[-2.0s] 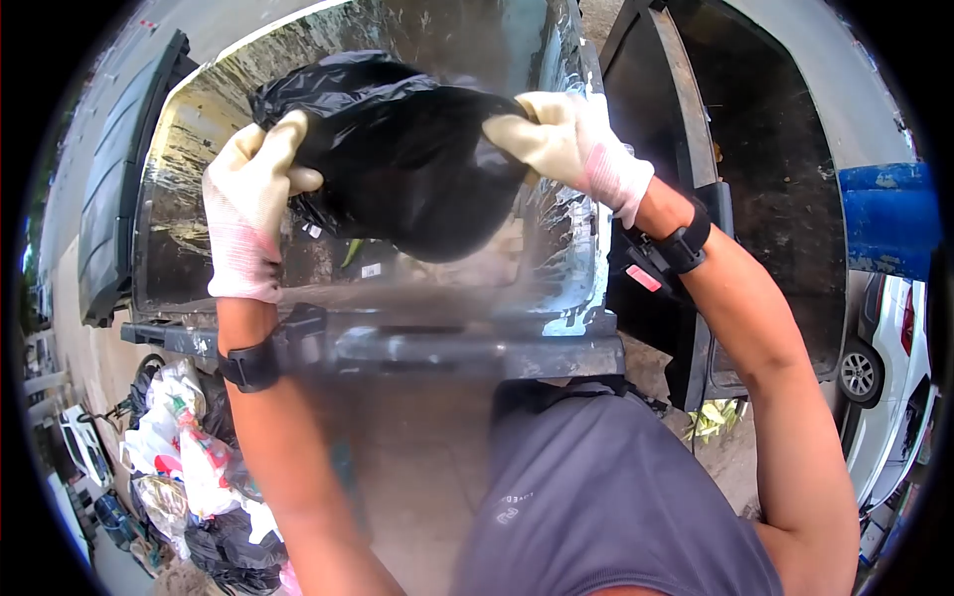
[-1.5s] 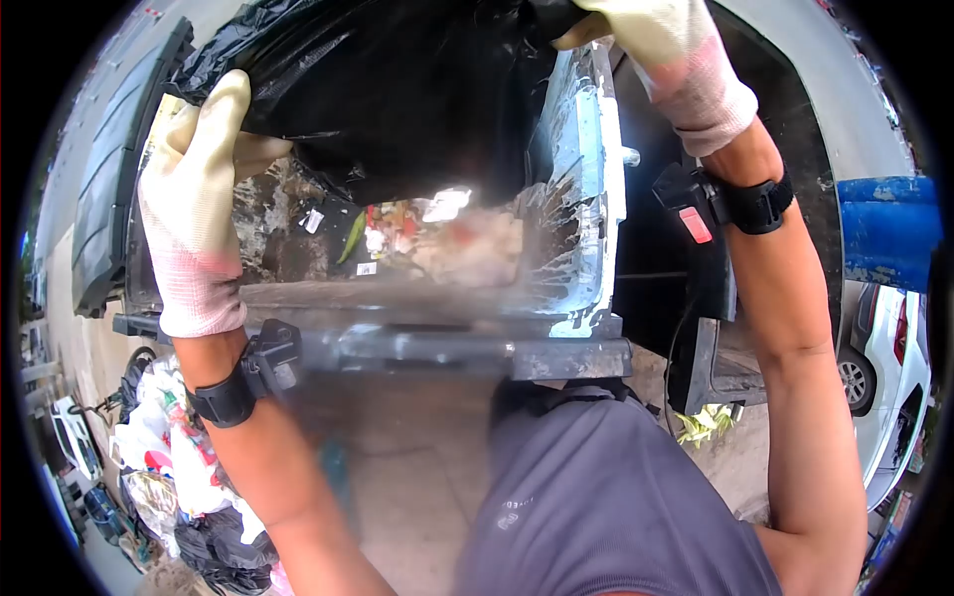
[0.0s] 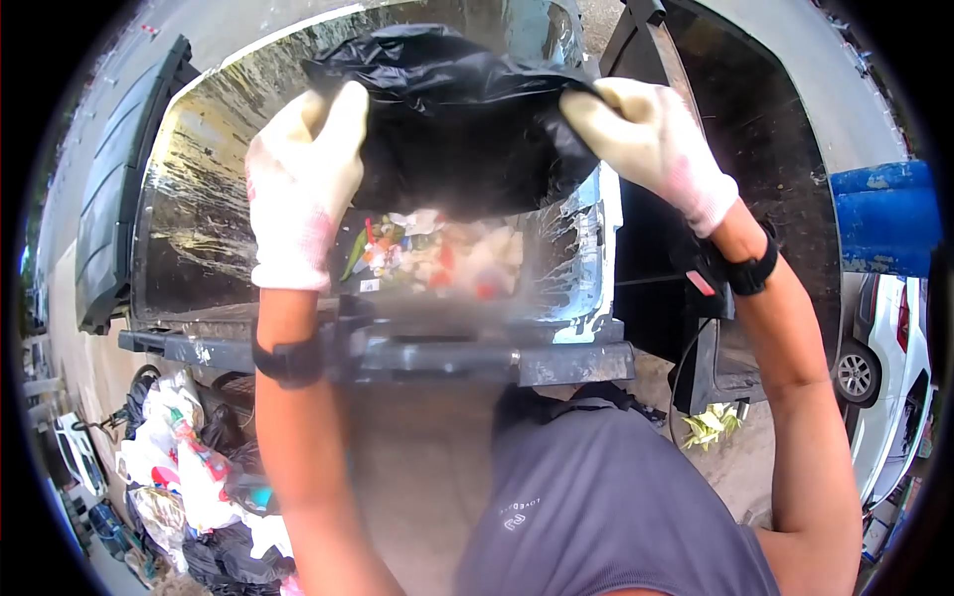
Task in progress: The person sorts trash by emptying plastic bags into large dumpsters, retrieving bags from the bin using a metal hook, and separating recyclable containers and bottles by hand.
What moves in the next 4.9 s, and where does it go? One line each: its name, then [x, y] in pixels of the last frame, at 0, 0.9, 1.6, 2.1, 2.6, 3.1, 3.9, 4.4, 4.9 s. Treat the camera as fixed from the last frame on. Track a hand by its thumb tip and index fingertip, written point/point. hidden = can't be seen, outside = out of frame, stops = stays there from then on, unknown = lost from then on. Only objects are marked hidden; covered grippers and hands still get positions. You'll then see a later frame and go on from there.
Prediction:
black plastic bag: [455, 127] [818, 236] [833, 468] [824, 506] [807, 521] [743, 525] [653, 550] [633, 565] [681, 549]
left hand: [367, 84]/[340, 134] [770, 179]/[711, 52] [845, 451]/[839, 441] [852, 504]/[852, 497] [813, 538]/[818, 532] [762, 549]/[771, 547] [748, 425]/[782, 408] stops
right hand: [577, 100]/[588, 109] [826, 307]/[810, 302] [822, 492]/[829, 480] [798, 525]/[815, 512] [781, 525]/[781, 520] [739, 557]/[743, 553] [642, 571]/[638, 573] [627, 581]/[622, 581] [669, 566]/[666, 566]

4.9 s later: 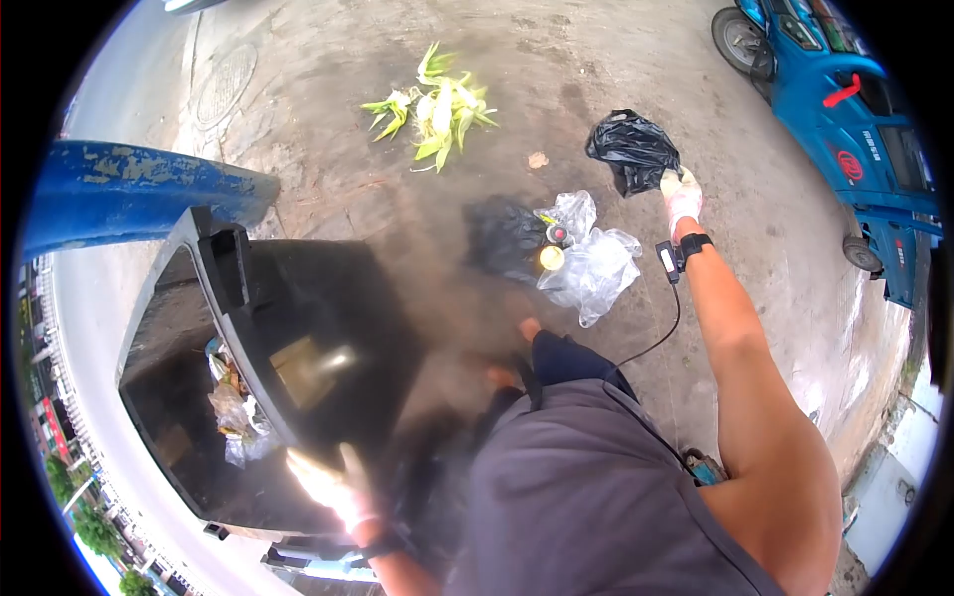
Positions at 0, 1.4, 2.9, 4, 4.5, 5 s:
black plastic bag: [632, 150] [648, 351] hidden hidden hidden hidden
right hand: [668, 171]/[672, 167] [670, 404]/[680, 407] unknown

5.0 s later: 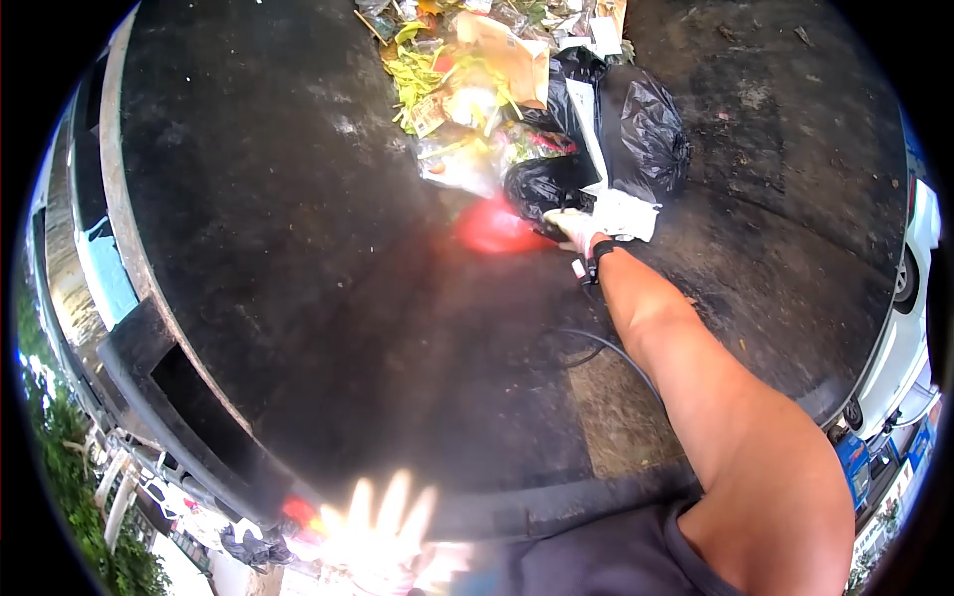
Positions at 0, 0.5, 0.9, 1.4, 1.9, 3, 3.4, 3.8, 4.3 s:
black plastic bag: [546, 188] [533, 196] [516, 232] [476, 420] hidden outside outside [136, 592] [116, 535]
wad of white paper tissues: [626, 215] [596, 213] [586, 222] [545, 313] hidden [132, 536] [134, 507] [110, 525] hidden
left hand: [422, 538]/[424, 499] [424, 542]/[426, 497] [430, 537]/[428, 500] [444, 574]/[422, 545] unknown
right hand: [552, 238]/[545, 223] [490, 261]/[498, 254] [507, 285]/[513, 281] outside unknown

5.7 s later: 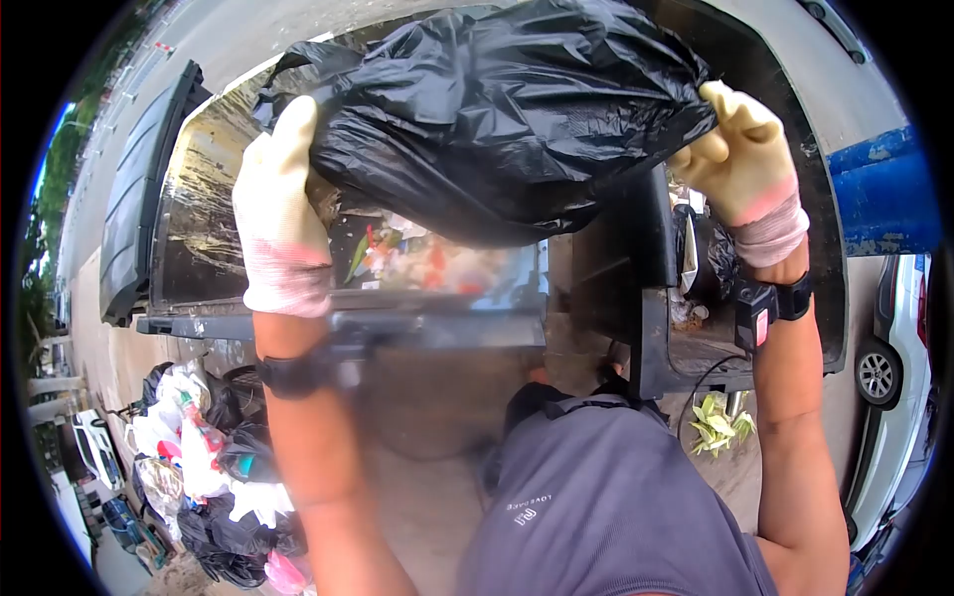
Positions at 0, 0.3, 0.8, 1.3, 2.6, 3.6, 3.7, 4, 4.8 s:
black plastic bag: [484, 122] [438, 157] [404, 194] [340, 119] [274, 175] [323, 165] [318, 164] [315, 178] [346, 175]
left hand: [306, 119]/[316, 115] [337, 195]/[316, 223] [420, 137]/[395, 121] [223, 110]/[241, 69] [179, 230]/[178, 183] [222, 239]/[205, 196] [222, 242]/[205, 197] [229, 244]/[206, 198] [337, 208]/[282, 170]
right hand: [709, 111]/[688, 102] [555, 65]/[539, 63] [409, 78]/[423, 91] [456, 134]/[449, 93] [408, 172]/[391, 138] [462, 80]/[464, 64] [462, 71]/[462, 49] [434, 125]/[429, 99] [392, 80]/[404, 103]

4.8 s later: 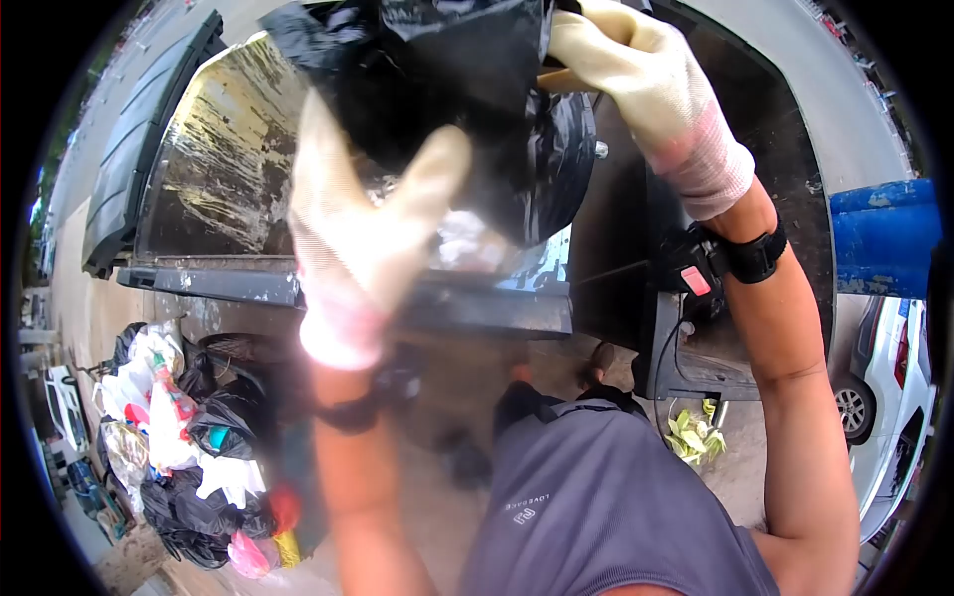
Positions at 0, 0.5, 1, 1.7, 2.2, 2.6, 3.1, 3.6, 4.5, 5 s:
black plastic bag: [455, 104] [612, 169] [807, 281] [625, 428] [438, 524] [482, 543] [490, 555] [495, 553] hidden hidden
left hand: [433, 137]/[363, 87] [500, 162]/[499, 112] [814, 309]/[816, 284] [537, 478]/[548, 462] [418, 565]/[426, 557] [500, 558]/[494, 561] [487, 591]/[494, 577] [464, 575]/[467, 567] [720, 371]/[735, 344] [697, 359]/[704, 330]
right hand: [546, 25]/[536, 52] [770, 166]/[741, 124] [801, 333]/[815, 258] [752, 376]/[744, 336] [654, 402]/[656, 368] [646, 411]/[645, 384] [644, 412]/[644, 381] [644, 418]/[647, 384] [857, 257]/[853, 242] [710, 306]/[705, 302]

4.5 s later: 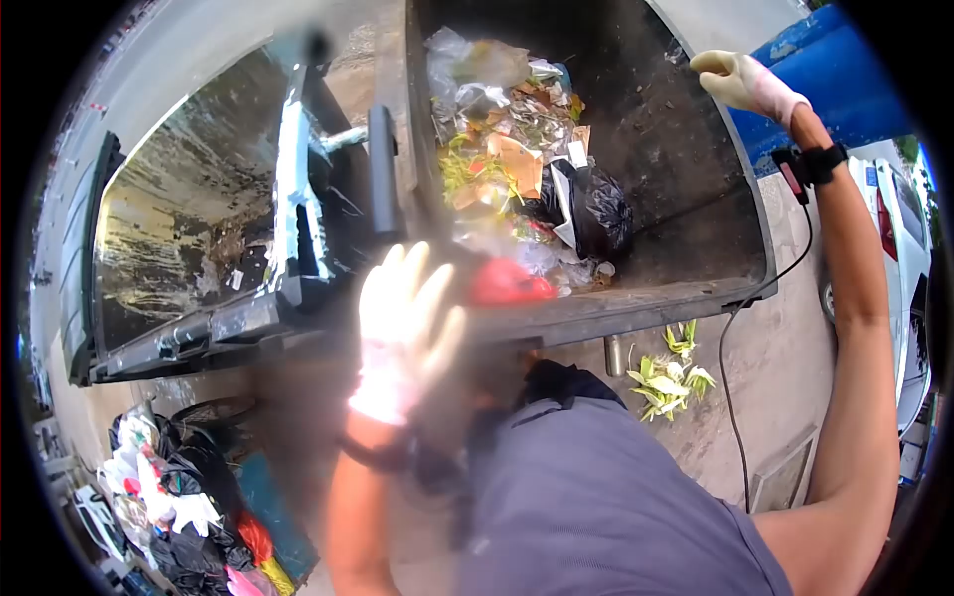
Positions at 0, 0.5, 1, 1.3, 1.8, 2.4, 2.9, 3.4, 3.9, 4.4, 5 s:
black plastic bag: [599, 212] [599, 212] [599, 212] [599, 212] [596, 207] [578, 212] [598, 199] [610, 190] [632, 140] [614, 95] [551, 56]
left hand: [449, 312]/[444, 269] [474, 304]/[478, 265] [473, 302]/[467, 281] [474, 304]/[463, 286] [469, 306]/[459, 290] [468, 301]/[465, 281] [470, 302]/[469, 271] [470, 301]/[469, 267] [472, 299]/[471, 265] [475, 299]/[471, 263] [480, 302]/[470, 264]
right hand: [710, 77]/[699, 65] [585, 235]/[583, 233] [568, 297]/[566, 297] [571, 272]/[573, 271] [604, 208]/[621, 218] [587, 234]/[593, 235] [635, 187]/[633, 189] [650, 149]/[651, 153] [662, 82]/[667, 82] [643, 37]/[635, 43] [606, 48]/[602, 37]

